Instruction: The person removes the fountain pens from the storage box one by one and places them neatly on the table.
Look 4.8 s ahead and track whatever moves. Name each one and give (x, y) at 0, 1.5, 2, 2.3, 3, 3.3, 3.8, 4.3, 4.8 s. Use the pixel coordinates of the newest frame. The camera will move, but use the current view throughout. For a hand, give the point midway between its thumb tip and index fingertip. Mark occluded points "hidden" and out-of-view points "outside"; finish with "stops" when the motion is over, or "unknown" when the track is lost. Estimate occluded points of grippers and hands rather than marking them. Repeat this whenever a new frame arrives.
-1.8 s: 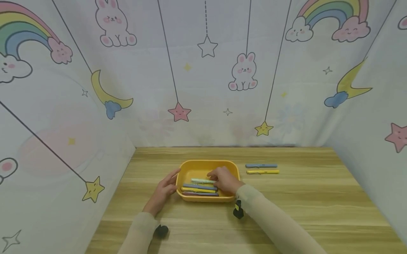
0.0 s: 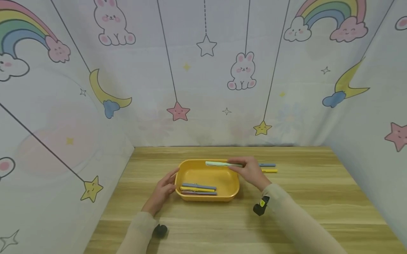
pale green fountain pen: (224, 164) (258, 167) (261, 174) (261, 175) (261, 177) stops
right hand: (224, 164) (258, 167) (260, 172) (261, 174) stops

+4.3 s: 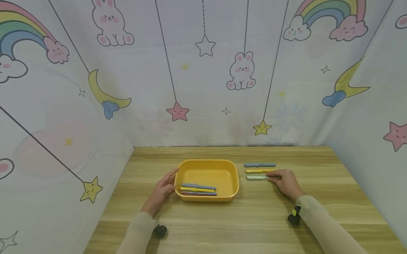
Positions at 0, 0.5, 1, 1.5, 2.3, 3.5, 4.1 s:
right hand: (262, 175) (262, 175) (264, 173) (256, 168) (231, 164) (204, 173) (201, 179)

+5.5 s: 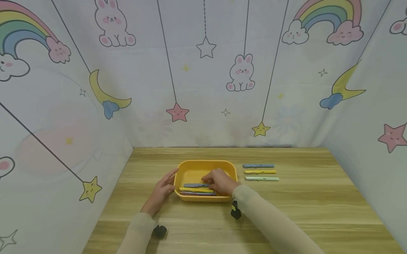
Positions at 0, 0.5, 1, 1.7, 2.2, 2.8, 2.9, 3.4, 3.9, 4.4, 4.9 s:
blue fountain pen: (200, 186) (202, 182) (202, 177) (210, 174) (216, 171) (227, 170) (230, 170) (241, 168) (253, 170) (262, 179) (263, 183)
right hand: (202, 182) (202, 177) (203, 171) (210, 170) (218, 168) (228, 167) (231, 167) (242, 166) (253, 168) (262, 175) (263, 180)

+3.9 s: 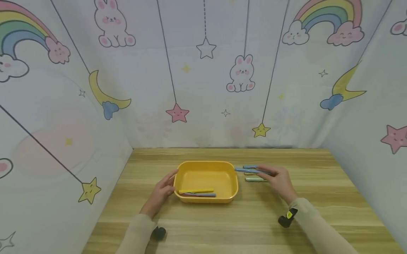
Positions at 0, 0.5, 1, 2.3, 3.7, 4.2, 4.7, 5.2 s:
blue fountain pen: (253, 171) (262, 180) (263, 184) (264, 187) stops
right hand: (253, 169) (262, 177) (263, 181) (263, 185) (263, 178) (253, 172) (239, 167) (219, 167)

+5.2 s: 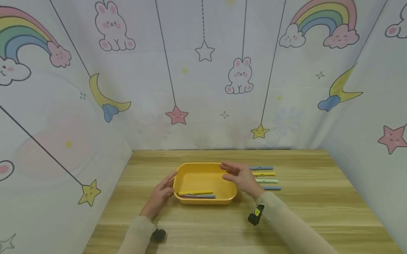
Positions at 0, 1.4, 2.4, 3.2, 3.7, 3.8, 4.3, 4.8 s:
yellow fountain pen: (196, 193) (196, 193) (195, 192) (196, 191) (198, 187) (199, 186) (203, 180) (207, 175)
right hand: (218, 168) (198, 183) (197, 187) (198, 187) (198, 182) (198, 182) (201, 176) (208, 173)

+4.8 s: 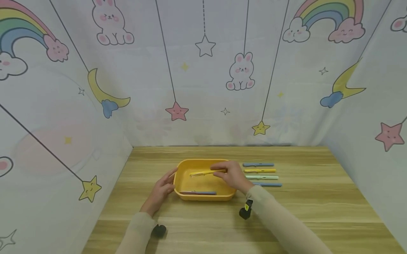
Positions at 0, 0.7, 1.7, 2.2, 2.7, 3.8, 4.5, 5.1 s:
yellow fountain pen: (208, 172) (220, 170) (247, 170) (257, 176) (260, 185) (264, 191) stops
right hand: (209, 170) (222, 169) (248, 170) (257, 176) (259, 183) (263, 190) stops

